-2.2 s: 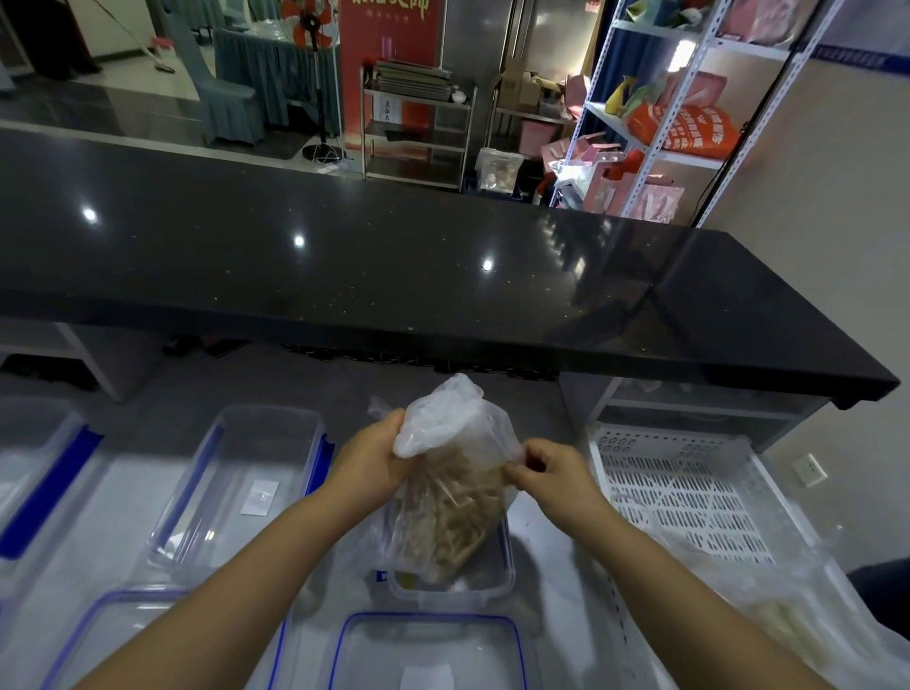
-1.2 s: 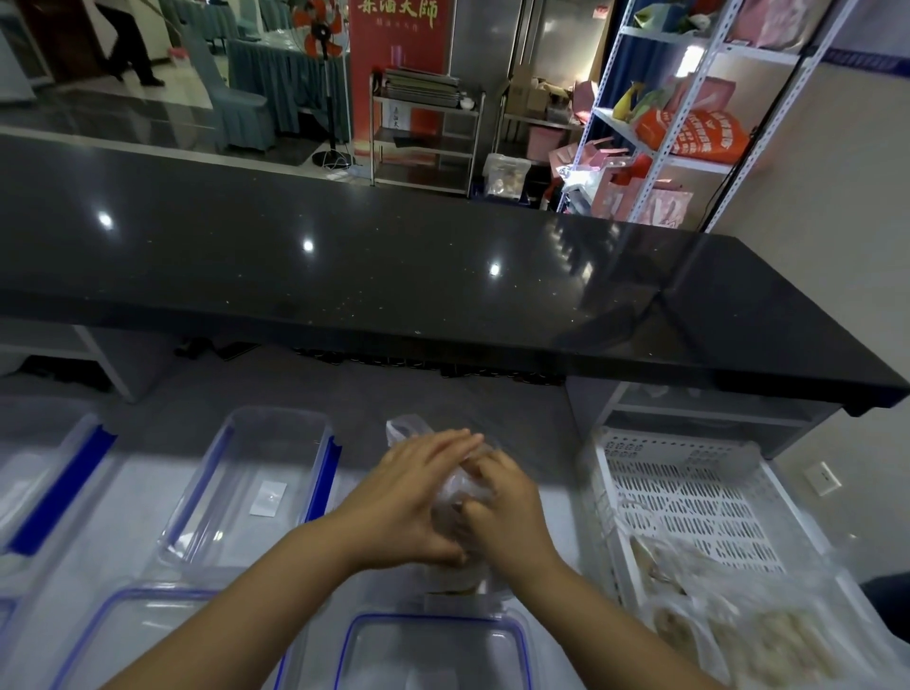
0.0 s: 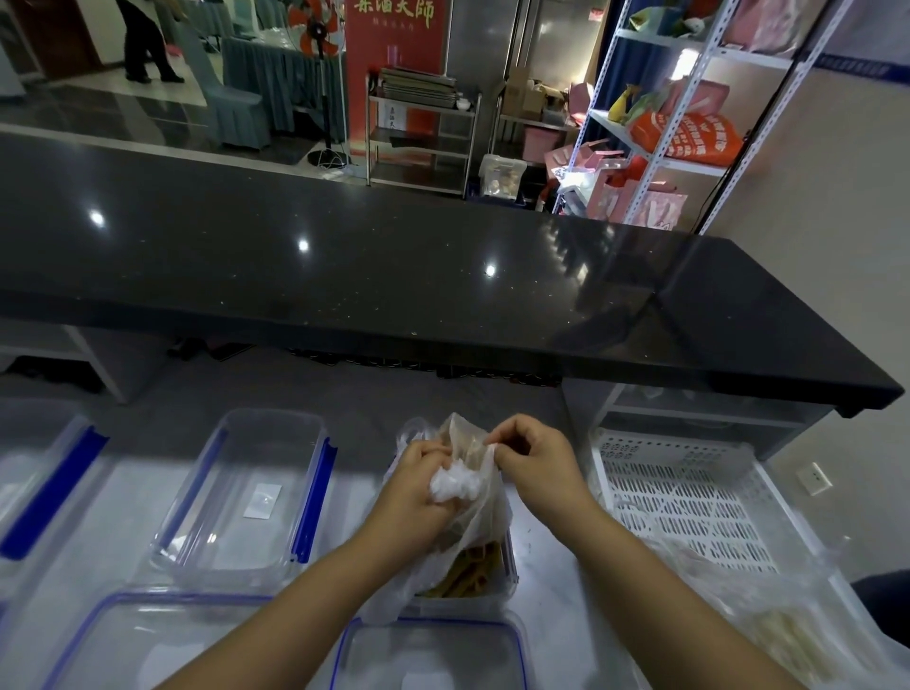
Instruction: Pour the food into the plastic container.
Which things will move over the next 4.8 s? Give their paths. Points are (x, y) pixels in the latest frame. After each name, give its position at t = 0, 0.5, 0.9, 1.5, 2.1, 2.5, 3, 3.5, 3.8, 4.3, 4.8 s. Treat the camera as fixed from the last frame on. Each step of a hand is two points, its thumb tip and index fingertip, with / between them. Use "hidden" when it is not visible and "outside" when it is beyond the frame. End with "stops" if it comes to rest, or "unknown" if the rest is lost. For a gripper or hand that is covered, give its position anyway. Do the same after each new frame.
white plastic bag: (452, 509) (439, 513) (437, 515) (438, 550) (455, 560) (505, 528) (558, 499) (479, 596) (487, 585) (480, 590) (505, 576)
yellow food sticks: (462, 555) (462, 556) (453, 562) (452, 527) (452, 494) (421, 532) stops
left hand: (474, 485)/(471, 464) (444, 498)/(454, 453) (430, 496)/(451, 466) (487, 532)/(442, 412) (456, 526)/(450, 459) (414, 485)/(406, 428) (428, 444)/(436, 398) (464, 470)/(480, 456) (443, 479)/(452, 480) (455, 518)/(464, 507) (403, 450)/(415, 432)
right hand: (494, 450)/(487, 450) (463, 472)/(451, 441) (466, 499)/(447, 467) (467, 520)/(450, 497) (469, 510)/(481, 504) (536, 473)/(531, 456) (572, 453)/(567, 444) (489, 540)/(473, 535) (474, 527)/(496, 470) (493, 523)/(494, 531) (531, 502)/(542, 521)

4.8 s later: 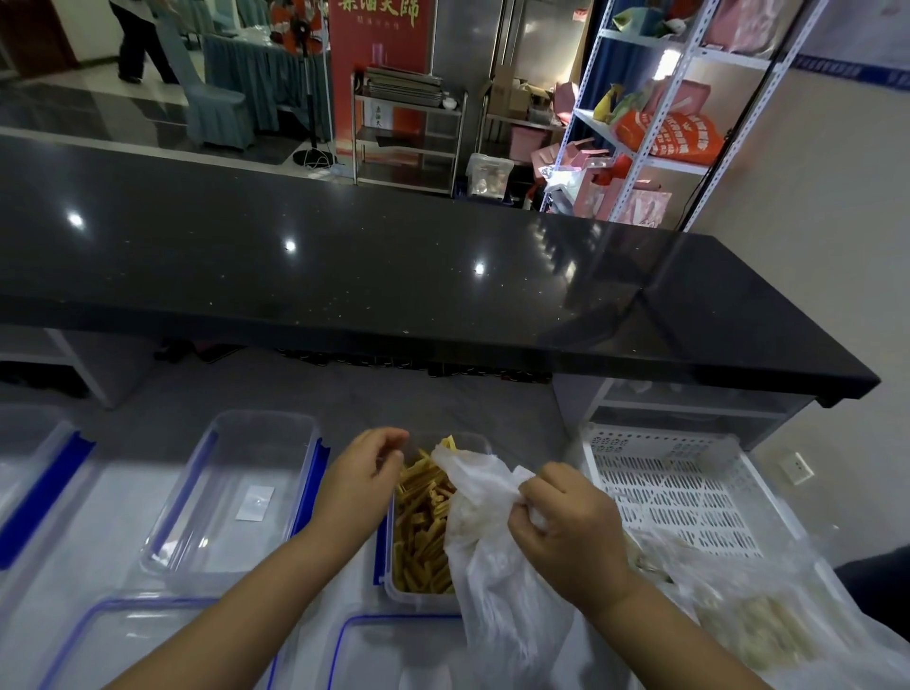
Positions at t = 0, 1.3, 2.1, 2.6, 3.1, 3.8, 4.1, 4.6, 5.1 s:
white plastic bag: (500, 569) (496, 547) (510, 555) (495, 554) (546, 489) (669, 458) (654, 467) (628, 494) (693, 489)
left hand: (397, 447)/(409, 429) (380, 465)/(389, 444) (360, 470)/(371, 448) (366, 470)/(380, 447) (529, 516)/(509, 414) (690, 459)/(689, 444) (679, 464)/(679, 440) (622, 503)/(626, 491) (424, 490)/(416, 462)
right hand: (526, 495)/(537, 514) (444, 504)/(430, 492) (450, 445)/(435, 442) (443, 492)/(429, 488) (572, 409)/(566, 407) (752, 428)/(749, 450) (697, 483)/(694, 440) (701, 506)/(692, 476) (625, 463)/(610, 462)

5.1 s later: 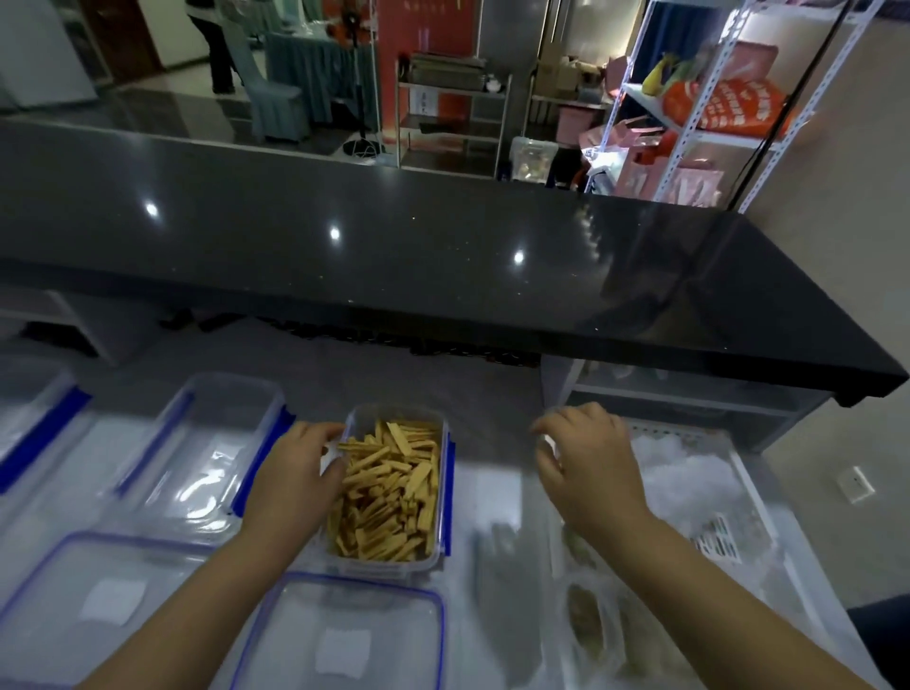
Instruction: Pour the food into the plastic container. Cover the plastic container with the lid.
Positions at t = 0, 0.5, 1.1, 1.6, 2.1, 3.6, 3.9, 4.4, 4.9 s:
clear lid with blue rim: (343, 640) (343, 640) (343, 640) (343, 640) (350, 656) (374, 478) (380, 476) (363, 498) (359, 500)
left hand: (344, 456)/(341, 429) (318, 419)/(312, 426) (340, 459)/(340, 451) (321, 521)/(331, 517) (251, 614)/(253, 594) (344, 452)/(333, 399) (347, 445)/(338, 399) (326, 468)/(326, 439) (328, 496)/(309, 462)
right hand: (544, 442)/(535, 441) (392, 433)/(413, 442) (397, 429)/(413, 430) (412, 474)/(411, 469) (411, 609)/(429, 613) (307, 545)/(317, 537) (401, 484)/(407, 465) (386, 501)/(401, 463) (392, 502)/(429, 499)

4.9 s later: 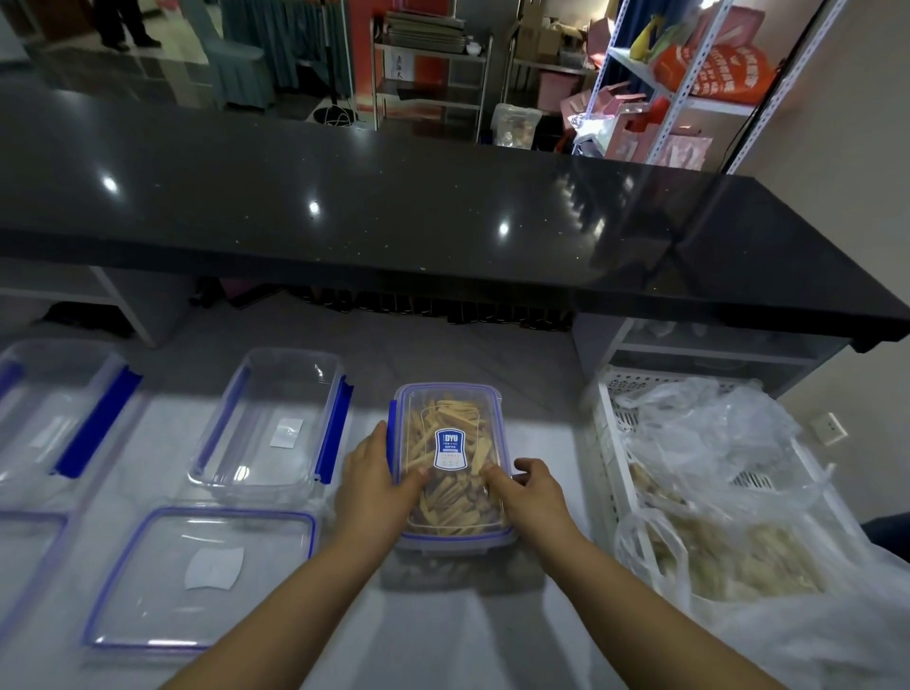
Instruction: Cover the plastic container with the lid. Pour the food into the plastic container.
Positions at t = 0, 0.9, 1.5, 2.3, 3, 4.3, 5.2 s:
small clear plastic bag: hidden hidden (768, 558) (817, 476) (292, 407) (233, 400) (238, 386)
ginger pieces: hidden hidden (771, 570) (826, 513) (286, 448) (231, 412) (236, 396)
left hand: (436, 458)/(406, 429) (471, 479)/(454, 421) (763, 545)/(751, 477) (749, 413)/(718, 411) (333, 298)/(322, 318) (201, 380)/(214, 361) (242, 338)/(244, 342)
right hand: (487, 462)/(511, 459) (476, 463)/(486, 456) (785, 508)/(822, 452) (774, 343)/(804, 339) (365, 333)/(365, 332) (335, 377)/(314, 362) (310, 380)/(298, 378)

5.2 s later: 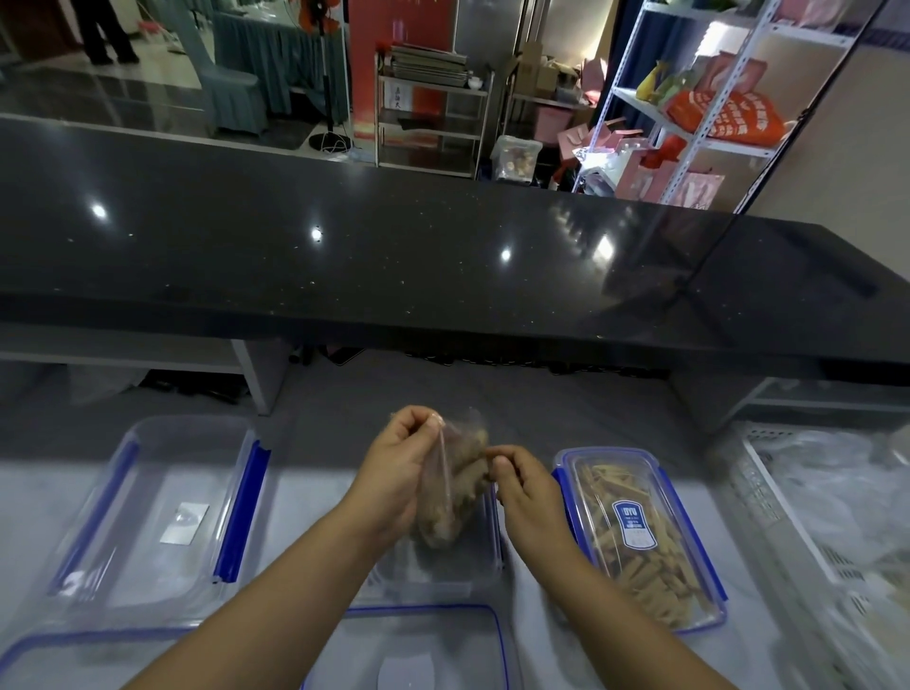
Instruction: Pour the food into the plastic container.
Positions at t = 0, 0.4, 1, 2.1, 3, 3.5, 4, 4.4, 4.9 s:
small clear plastic bag: (455, 477) (456, 493) (467, 503) (447, 475) (437, 481) (431, 512) (436, 534) (534, 495) (757, 479)
ginger pieces: (455, 488) (458, 503) hidden (445, 502) (423, 506) (435, 524) (440, 515) stops
left hand: (440, 420)/(447, 425) (423, 445)/(428, 457) (450, 576)/(462, 561) (436, 415)/(431, 393) (391, 463)/(395, 440) (350, 465)/(358, 446) (399, 502)/(405, 466) (536, 544)/(505, 436) (754, 458)/(771, 468)
right hand: (496, 457)/(480, 455) (510, 459)/(499, 453) (482, 452)/(469, 438) (454, 419)/(455, 433) (466, 493)/(459, 468) (468, 508)/(456, 491) (470, 520)/(455, 513) (545, 459)/(536, 447) (765, 486)/(758, 437)

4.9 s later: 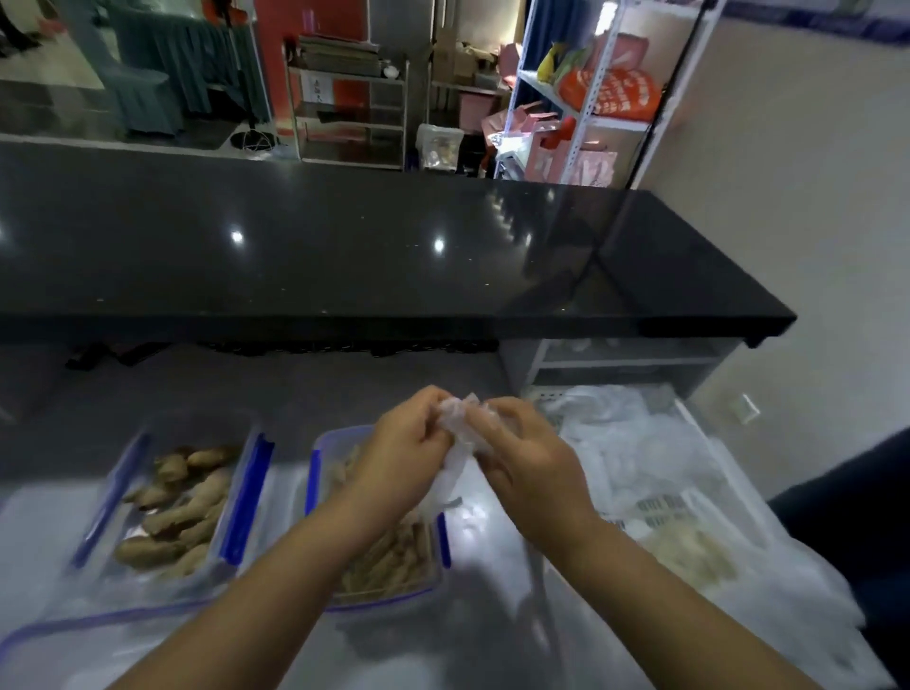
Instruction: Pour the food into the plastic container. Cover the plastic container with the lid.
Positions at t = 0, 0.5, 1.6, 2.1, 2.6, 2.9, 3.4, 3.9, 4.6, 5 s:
small clear plastic bag: (458, 438) (615, 441) (617, 449) stops
clear lid with blue rim: (85, 657) (85, 657) (85, 657) outside (57, 518) (147, 467) (199, 473) (196, 478) (193, 500) (189, 501)
left hand: (457, 417)/(462, 426) (589, 446)/(605, 409) (59, 667)/(71, 615) outside outside (76, 443)/(78, 423) (120, 478)/(125, 439) (111, 481)/(132, 452) (109, 512)/(87, 485) (99, 507)/(103, 481)
right hand: (472, 446)/(465, 396) (660, 479)/(661, 472) (237, 612)/(242, 570) (166, 672)/(160, 677) (64, 535)/(63, 518) (89, 549)/(87, 496) (198, 519)/(214, 460) (208, 497)/(235, 440) (201, 526)/(238, 492) (204, 520)/(237, 499)

